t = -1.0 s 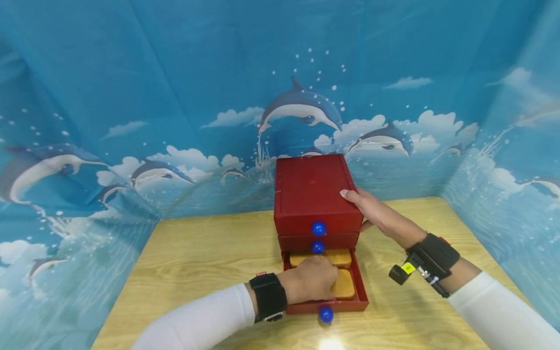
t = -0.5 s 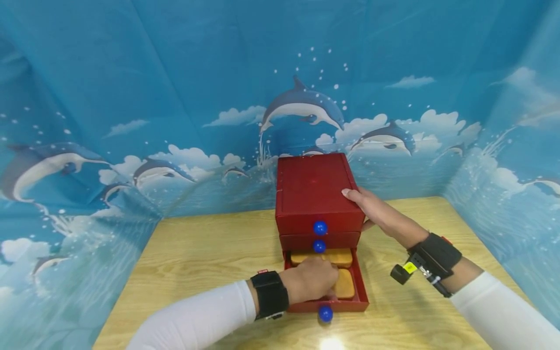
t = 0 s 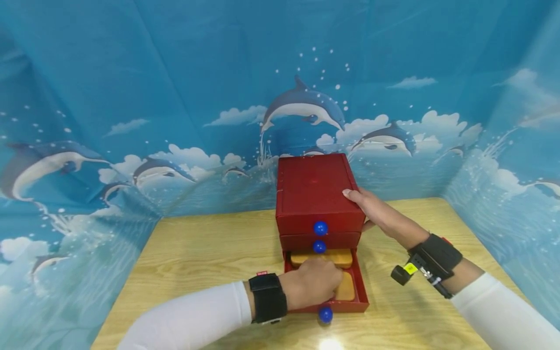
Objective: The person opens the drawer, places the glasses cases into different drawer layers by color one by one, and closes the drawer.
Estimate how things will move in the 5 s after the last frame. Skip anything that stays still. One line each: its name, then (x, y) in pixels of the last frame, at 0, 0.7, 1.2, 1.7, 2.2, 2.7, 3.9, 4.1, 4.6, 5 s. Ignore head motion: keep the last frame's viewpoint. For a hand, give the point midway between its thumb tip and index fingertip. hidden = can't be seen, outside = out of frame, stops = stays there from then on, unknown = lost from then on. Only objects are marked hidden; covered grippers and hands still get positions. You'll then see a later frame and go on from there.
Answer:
red drawer with blue knob: (327, 305) (327, 305) (327, 305) (325, 303) (325, 302) (326, 296) (327, 293) (327, 292) (327, 287) (326, 282)
yellow glasses case: (322, 286) (320, 285) (320, 285) (320, 285) (319, 284) (321, 279) (320, 275) (321, 274) (321, 270) (320, 266)
left hand: (333, 292) (340, 321) (323, 346) (330, 323) (330, 318) (332, 311) (334, 304) (335, 303) (334, 299) (331, 291)

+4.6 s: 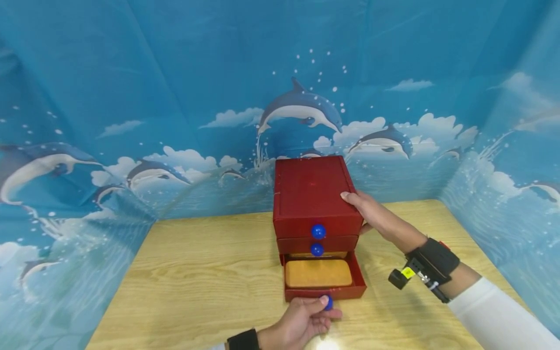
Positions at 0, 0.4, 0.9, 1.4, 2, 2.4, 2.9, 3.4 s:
red drawer with blue knob: (325, 291) (323, 286) (322, 278) (320, 272) (318, 266) (318, 262) (318, 259) hidden
yellow glasses case: (318, 273) (317, 269) (316, 264) (315, 260) (312, 258) hidden hidden hidden
left hand: (332, 303) (329, 295) (327, 288) (324, 280) (323, 273) (322, 269) (321, 266) unknown

